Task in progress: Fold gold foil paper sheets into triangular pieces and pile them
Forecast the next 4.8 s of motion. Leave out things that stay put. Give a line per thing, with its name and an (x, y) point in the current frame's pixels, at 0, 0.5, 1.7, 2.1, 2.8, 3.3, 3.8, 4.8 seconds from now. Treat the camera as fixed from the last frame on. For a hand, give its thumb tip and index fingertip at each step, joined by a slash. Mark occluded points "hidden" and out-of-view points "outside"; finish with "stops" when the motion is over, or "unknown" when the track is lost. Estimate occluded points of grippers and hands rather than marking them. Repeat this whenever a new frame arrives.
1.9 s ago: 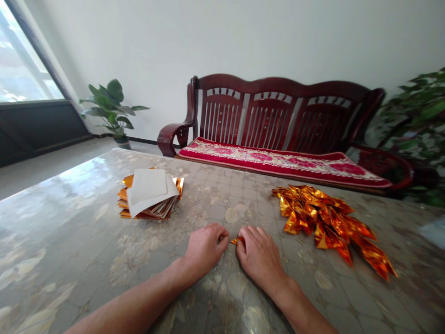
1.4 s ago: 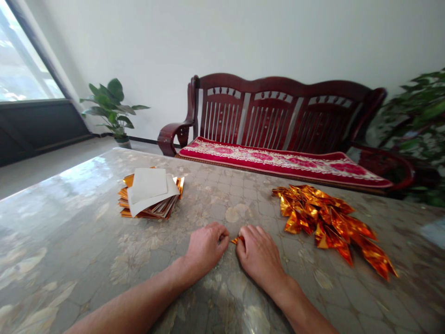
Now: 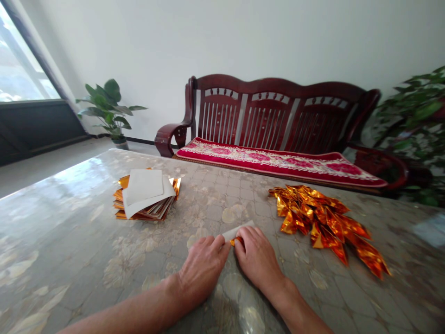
gold foil paper sheet with white backing: (233, 239) (234, 241) (237, 241) (237, 240) (239, 241) (244, 244) (246, 244) (250, 244)
left hand: (222, 256)/(227, 254) (222, 258)/(228, 254) (226, 260)/(231, 258) (229, 261)/(233, 257) (230, 264)/(236, 260) (229, 283)/(238, 276) unknown
right hand: (240, 238)/(238, 243) (247, 242)/(240, 235) (247, 242)/(239, 234) (244, 243)/(241, 236) (251, 246)/(242, 235) (264, 231)/(261, 231) (257, 234)/(259, 236) (252, 229)/(251, 228)

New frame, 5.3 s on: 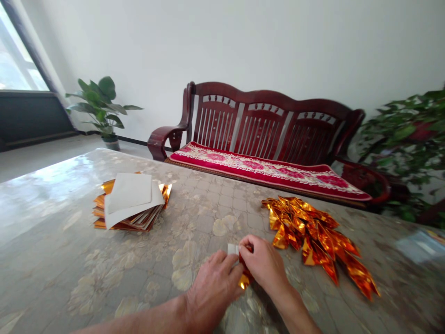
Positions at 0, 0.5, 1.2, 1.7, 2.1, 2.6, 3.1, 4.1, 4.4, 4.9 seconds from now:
gold foil paper sheet with white backing: (242, 265) (239, 267) (241, 270) (236, 271) (236, 272) (237, 273) (237, 273) (241, 274) stops
left hand: (241, 286)/(241, 278) (240, 288)/(242, 269) (236, 272)/(237, 264) (214, 257)/(232, 254) (219, 252)/(230, 251) (220, 252)/(227, 253) (224, 256)/(229, 252) (227, 256)/(232, 254) stops

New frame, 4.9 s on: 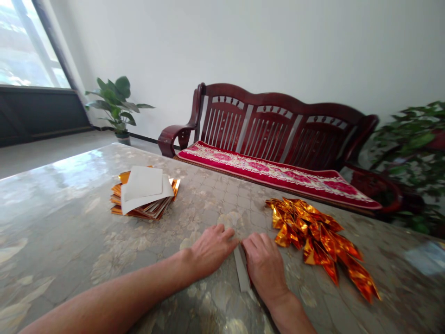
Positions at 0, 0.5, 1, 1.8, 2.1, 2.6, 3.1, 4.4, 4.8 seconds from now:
left hand: (230, 248)/(234, 249) (230, 249)/(240, 247) (231, 250)/(240, 246) (229, 249)/(239, 247) (232, 250)/(237, 248) (244, 263)/(236, 249) stops
right hand: (248, 243)/(245, 251) (246, 244)/(244, 250) (257, 251)/(249, 241) (259, 252)/(249, 253) (257, 252)/(249, 255) (254, 250)/(251, 254) (252, 251)/(249, 256) (262, 256)/(251, 261) (265, 256)/(255, 263)

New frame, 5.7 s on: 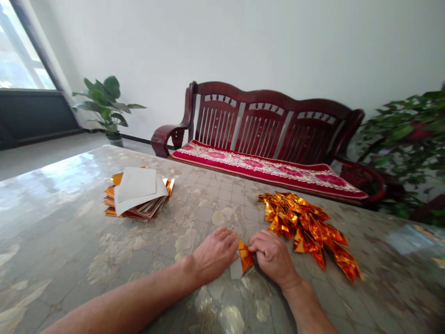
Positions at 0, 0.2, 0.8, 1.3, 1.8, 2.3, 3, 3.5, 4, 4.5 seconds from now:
gold foil paper sheet with white backing: (243, 259) (244, 258) (245, 257) (243, 257) (241, 257) (239, 260) (241, 256) (233, 243) (234, 241) (229, 243)
left hand: (238, 253)/(240, 247) (239, 262)/(243, 247) (239, 268)/(243, 246) (235, 264)/(243, 248) (234, 255)/(239, 249) (238, 258)/(240, 254) (243, 273)/(240, 254) (231, 251)/(227, 229) (231, 252)/(229, 227) (219, 243)/(221, 236)
right hand: (260, 247)/(251, 254) (263, 247)/(254, 253) (255, 241)/(245, 249) (251, 241)/(241, 247) (256, 259)/(247, 257) (247, 255)/(248, 257) (245, 255)/(247, 252) (240, 245)/(242, 244) (240, 243)/(241, 247) (240, 248)/(239, 255)

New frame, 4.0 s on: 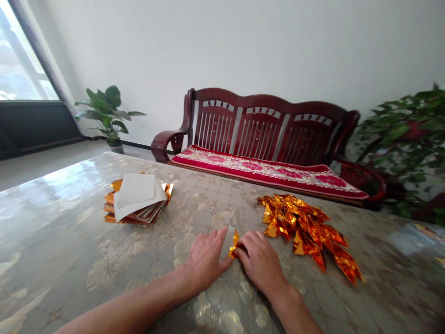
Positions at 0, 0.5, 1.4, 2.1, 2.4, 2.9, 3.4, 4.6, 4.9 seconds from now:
gold foil paper sheet with white backing: (232, 245) (228, 247) (226, 250) (225, 253) (225, 254) (227, 254) (227, 255) (218, 243) (221, 250)
left hand: (229, 255)/(228, 231) (218, 247)/(219, 240) (222, 240)/(219, 242) (220, 241)/(217, 244) (219, 249)/(216, 249) (217, 253)/(216, 253) (216, 257)/(217, 255) (219, 242)/(219, 240) (222, 250)/(223, 250)
right hand: (238, 247)/(239, 250) (239, 252)/(237, 259) (239, 245)/(234, 239) (235, 246)/(233, 248) (233, 246)/(232, 249) (235, 248)/(233, 251) (241, 250)/(233, 254) (226, 258)/(215, 259) (230, 244)/(225, 241)

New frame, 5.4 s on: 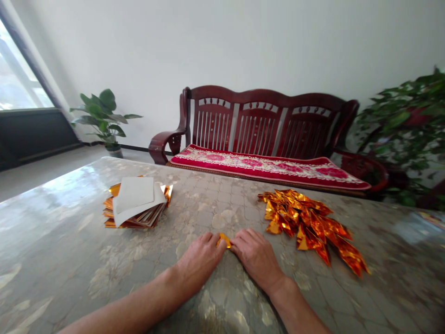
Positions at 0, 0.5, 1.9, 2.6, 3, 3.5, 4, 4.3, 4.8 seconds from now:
gold foil paper sheet with white backing: (225, 241) (226, 237) (230, 249) (231, 244) (231, 244) (231, 245) (233, 250) (234, 252) (232, 243)
left hand: (216, 254)/(223, 253) (218, 245)/(222, 243) (226, 244)/(227, 246) (223, 240)/(219, 244) (222, 238)/(226, 228) (225, 239)/(221, 243) (227, 243)/(221, 249) (226, 242)/(228, 241) (221, 232)/(218, 239)
right hand: (229, 246)/(233, 247) (232, 238)/(236, 244) (236, 240)/(235, 245) (242, 235)/(241, 243) (241, 236)/(241, 246) (238, 241)/(233, 239) (235, 239)/(234, 246) (234, 240)/(233, 247) (238, 240)/(237, 238)

